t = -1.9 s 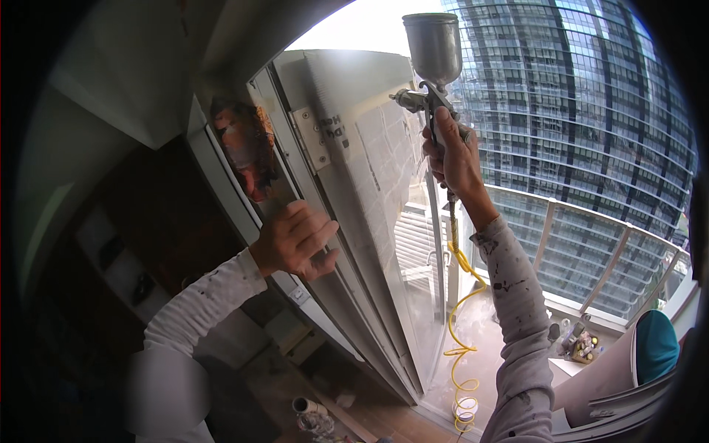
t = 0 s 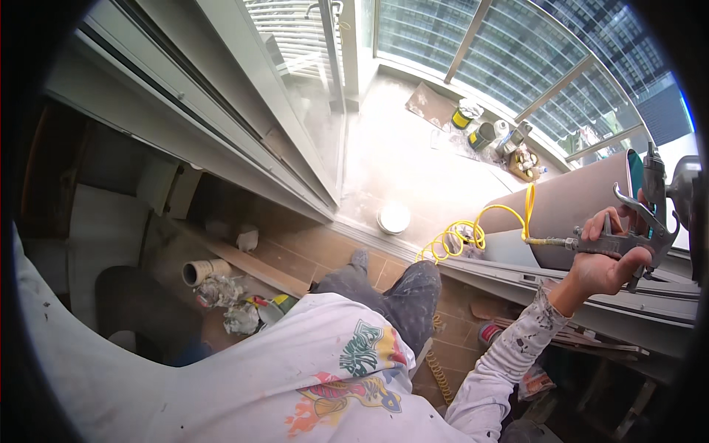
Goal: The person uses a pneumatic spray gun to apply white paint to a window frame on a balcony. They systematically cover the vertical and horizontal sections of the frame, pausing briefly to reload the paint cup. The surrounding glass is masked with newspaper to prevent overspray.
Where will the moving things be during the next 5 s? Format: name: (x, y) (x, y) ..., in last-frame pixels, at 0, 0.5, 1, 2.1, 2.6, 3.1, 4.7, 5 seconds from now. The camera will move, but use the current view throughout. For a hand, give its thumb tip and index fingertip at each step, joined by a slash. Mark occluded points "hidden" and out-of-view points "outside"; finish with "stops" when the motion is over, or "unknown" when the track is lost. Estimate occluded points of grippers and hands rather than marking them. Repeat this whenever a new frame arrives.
metal spray gun with paint cup and yellow hose: (658, 216) (584, 83) (520, 30) (519, 11) (514, 11) outside hidden hidden
right hand: (649, 259)/(637, 187) (573, 85)/(555, 62) (502, 41)/(499, 34) (517, 21)/(505, 17) (519, 10)/(505, 4) outside unknown

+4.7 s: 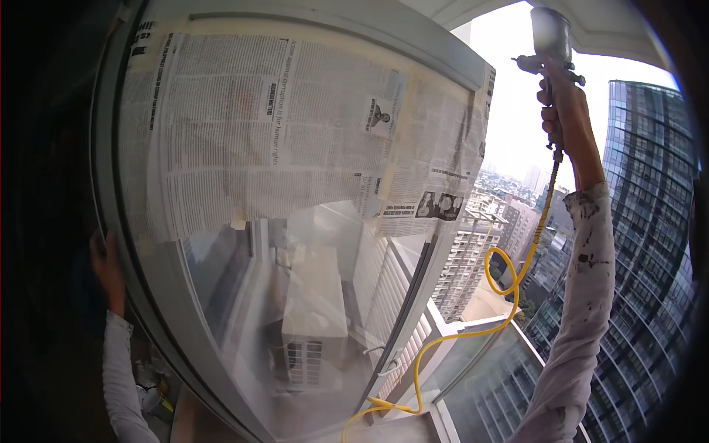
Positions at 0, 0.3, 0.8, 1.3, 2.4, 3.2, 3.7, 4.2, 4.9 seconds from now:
metal spray gun with paint cup and yellow hose: (553, 66) (550, 72) (543, 56) (535, 52) (536, 62) (515, 43) (550, 93) (526, 68) (543, 104)
right hand: (547, 62)/(543, 88) (548, 67)/(547, 93) (534, 52)/(533, 78) (528, 47)/(529, 75) (530, 58)/(529, 85) (524, 46)/(517, 80) (543, 90)/(541, 115) (534, 75)/(527, 108) (533, 104)/(530, 129)

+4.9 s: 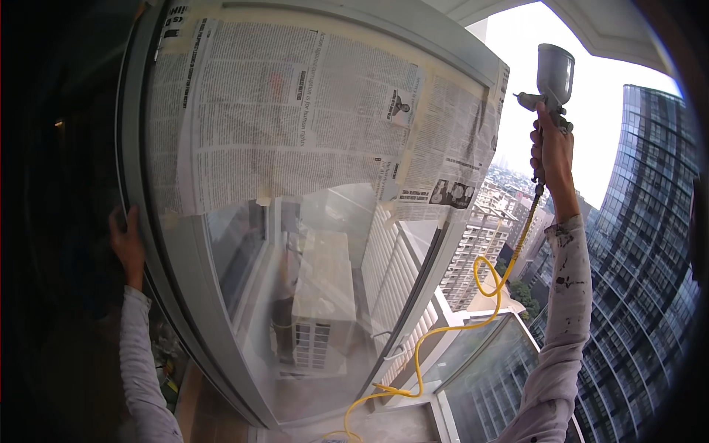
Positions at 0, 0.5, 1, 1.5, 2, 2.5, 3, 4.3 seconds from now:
metal spray gun with paint cup and yellow hose: (551, 103) (553, 100) (549, 79) (554, 81) (553, 72) (504, 3) (546, 63) (495, 11)
right hand: (541, 103)/(538, 126) (544, 100)/(543, 121) (543, 82)/(541, 104) (542, 76)/(545, 101) (549, 72)/(546, 96) outside/(499, 36) (538, 59)/(535, 89) (489, 16)/(490, 53)

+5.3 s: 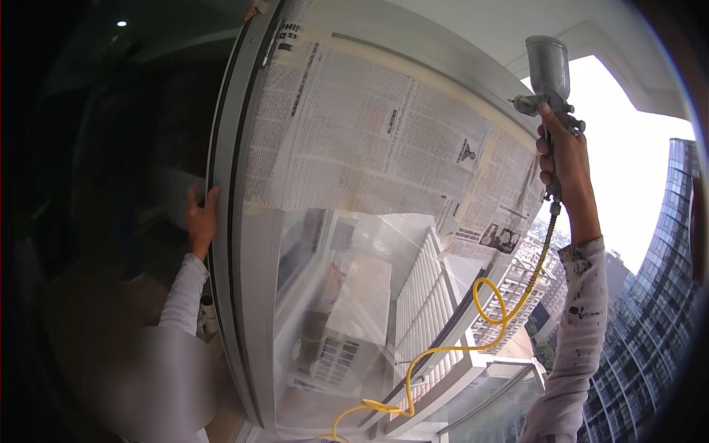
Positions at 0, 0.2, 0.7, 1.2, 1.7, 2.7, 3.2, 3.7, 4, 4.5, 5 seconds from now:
metal spray gun with paint cup and yellow hose: (549, 103) (572, 128) (513, 50) (459, 0) (555, 64) (524, 44) (547, 61) (570, 90) (590, 118) (590, 120) (580, 105)
right hand: (544, 106)/(545, 132) (563, 125)/(564, 152) (500, 48)/(503, 84) outside/(452, 31) (543, 57)/(544, 89) (511, 41)/(516, 69) (538, 54)/(540, 84) (562, 86)/(563, 110) (581, 112)/(582, 133) (580, 113)/(582, 137) (576, 105)/(577, 128)

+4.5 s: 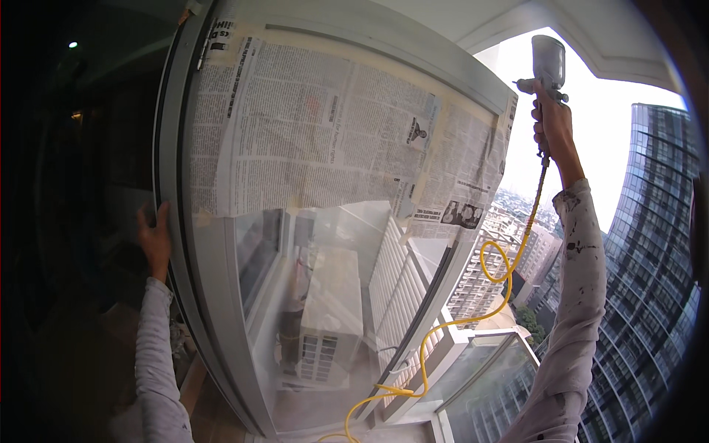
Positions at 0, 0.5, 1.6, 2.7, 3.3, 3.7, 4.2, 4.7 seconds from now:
metal spray gun with paint cup and yellow hose: (546, 87) (535, 74) (546, 120) (399, 253) (331, 80) outside outside outside
left hand: (162, 206)/(147, 202) (156, 206)/(143, 203) (159, 205)/(145, 202) (372, 356)/(371, 301) (301, 158)/(312, 128) (218, 14)/(242, 6) (298, 12)/(308, 7) outside
right hand: (535, 82)/(539, 106) (530, 74)/(533, 97) (539, 119)/(542, 140) (396, 302)/(367, 281) (299, 310)/(331, 215) (303, 372)/(304, 357) (279, 405)/(277, 397) (283, 410)/(283, 405)

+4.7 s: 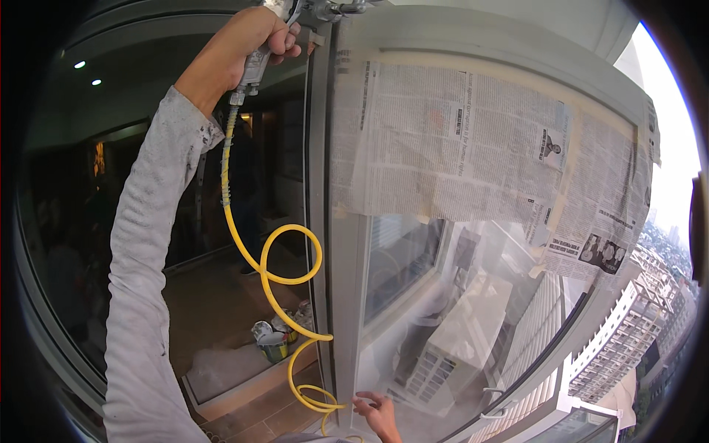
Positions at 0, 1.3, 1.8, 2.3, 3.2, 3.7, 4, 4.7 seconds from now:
metal spray gun with paint cup and yellow hose: (288, 13) (260, 32) (390, 18) (515, 232) (612, 233) (618, 224) (641, 157) (651, 95)
left hand: (275, 46)/(288, 33) (282, 16)/(283, 14) (434, 3)/outside (486, 290)/(495, 261) (550, 304)/(558, 309) (560, 335)/(574, 325) (604, 293)/(616, 282) (496, 229)/(497, 215)
right hand: (354, 398)/(358, 396) (362, 400)/(365, 400) (379, 394)/(382, 394) (469, 317)/(509, 265) (590, 256)/(580, 270) (596, 248)/(586, 257) (632, 180)/(620, 195) (644, 134)/(640, 130)

